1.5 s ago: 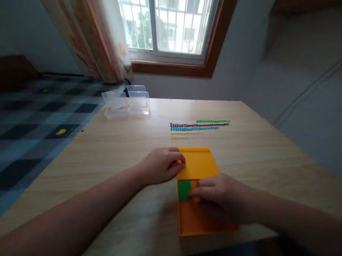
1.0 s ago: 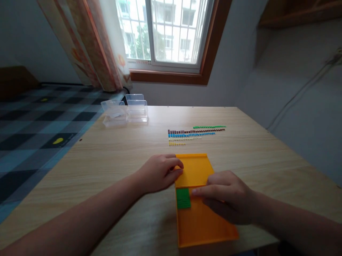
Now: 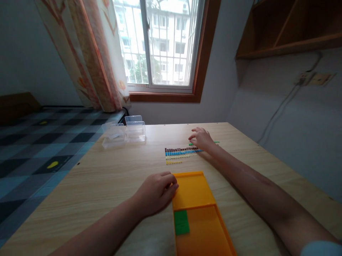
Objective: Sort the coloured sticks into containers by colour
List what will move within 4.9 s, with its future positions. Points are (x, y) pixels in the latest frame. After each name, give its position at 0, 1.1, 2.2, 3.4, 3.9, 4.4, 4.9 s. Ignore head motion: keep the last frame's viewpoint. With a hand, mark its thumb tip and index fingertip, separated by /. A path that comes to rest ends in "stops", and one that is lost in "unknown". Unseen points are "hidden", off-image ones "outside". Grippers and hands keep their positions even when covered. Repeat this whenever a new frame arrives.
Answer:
small green stick: (190, 144) hidden (192, 213) (190, 213) stops
right hand: (190, 140)/(189, 140) (206, 221)/(206, 231) (201, 217)/(206, 225) (199, 216)/(199, 223) (199, 216)/(200, 223) (205, 200)/(201, 203) (192, 138)/(191, 139)

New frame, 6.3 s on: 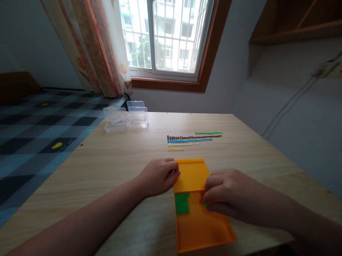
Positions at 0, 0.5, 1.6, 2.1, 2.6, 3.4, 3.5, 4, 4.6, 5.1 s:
small bunch of green sticks: (206, 205) (198, 207) (190, 200) stops
left hand: (177, 173)/(174, 177) (177, 172)/(173, 178) (180, 179)/(175, 180) stops
right hand: (207, 204)/(210, 211) (200, 208)/(202, 208) (200, 214)/(192, 207) (200, 215)/(192, 208) (200, 214)/(191, 208) (200, 219)/(190, 207) (200, 219)/(190, 207) (202, 214)/(193, 205) (200, 216)/(193, 206) (201, 218)/(193, 206)

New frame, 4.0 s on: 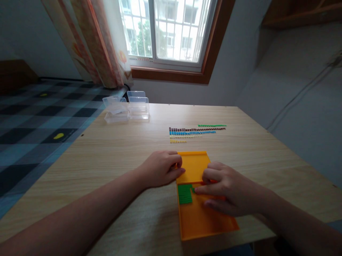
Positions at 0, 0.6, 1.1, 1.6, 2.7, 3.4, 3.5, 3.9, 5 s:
right hand: (204, 205)/(195, 195) (203, 206)/(195, 196) (204, 207)/(195, 196) (204, 207)/(194, 196) (204, 200)/(197, 193) (203, 195)/(196, 196) (204, 195)/(196, 197) (201, 194)/(197, 198) (199, 190)/(199, 195)

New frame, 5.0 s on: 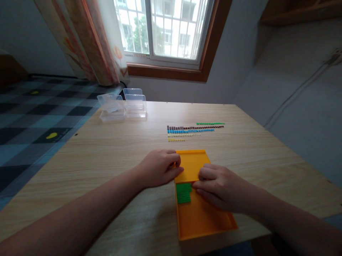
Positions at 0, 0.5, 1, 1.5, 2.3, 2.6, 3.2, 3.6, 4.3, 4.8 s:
small green stick: hidden hidden hidden hidden (198, 125) (198, 124) (205, 110) (203, 130) (195, 199) (191, 196)
left hand: (180, 169)/(175, 170) (177, 167)/(174, 170) (176, 164)/(173, 167) (176, 164)/(173, 166) (178, 164)/(173, 168) (177, 164)/(173, 167) (177, 165)/(173, 168) (179, 166)/(174, 168) stops
right hand: (198, 189)/(197, 194) (211, 155)/(203, 154) (198, 116)/(196, 116) (196, 122)/(195, 121) (198, 123)/(197, 123) (198, 123)/(196, 123) (205, 111)/(204, 112) (208, 194)/(211, 205) (199, 194)/(200, 200) (197, 197)/(195, 199)

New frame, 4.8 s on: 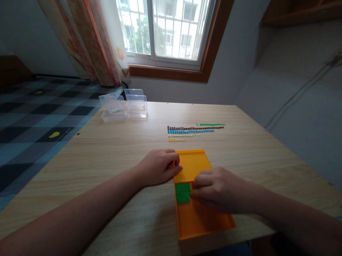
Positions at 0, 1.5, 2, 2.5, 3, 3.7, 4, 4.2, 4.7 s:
small green stick: hidden hidden hidden (199, 125) (199, 125) (196, 153) (194, 175) (191, 197) (191, 195)
small green stick: hidden hidden hidden (201, 125) (200, 125) (202, 157) (204, 184) (205, 214) (205, 214)
right hand: (196, 196)/(194, 199) (210, 153)/(201, 153) (212, 132)/(207, 125) (202, 123)/(201, 122) (197, 123)/(198, 118) (206, 216)/(215, 222) (206, 218)/(213, 217) (198, 195)/(198, 201) (195, 193)/(197, 199)

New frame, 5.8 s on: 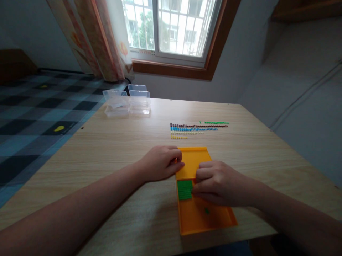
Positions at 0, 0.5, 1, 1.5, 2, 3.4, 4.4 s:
small green stick: (207, 211) (207, 211) (207, 211) (200, 202) (199, 197) (194, 193) (193, 193)
right hand: (195, 193)/(197, 197) (197, 189)/(194, 192) (209, 215)/(215, 214) (203, 201)/(208, 208) (201, 197)/(204, 202) (196, 189)/(201, 194) (195, 188)/(199, 193)

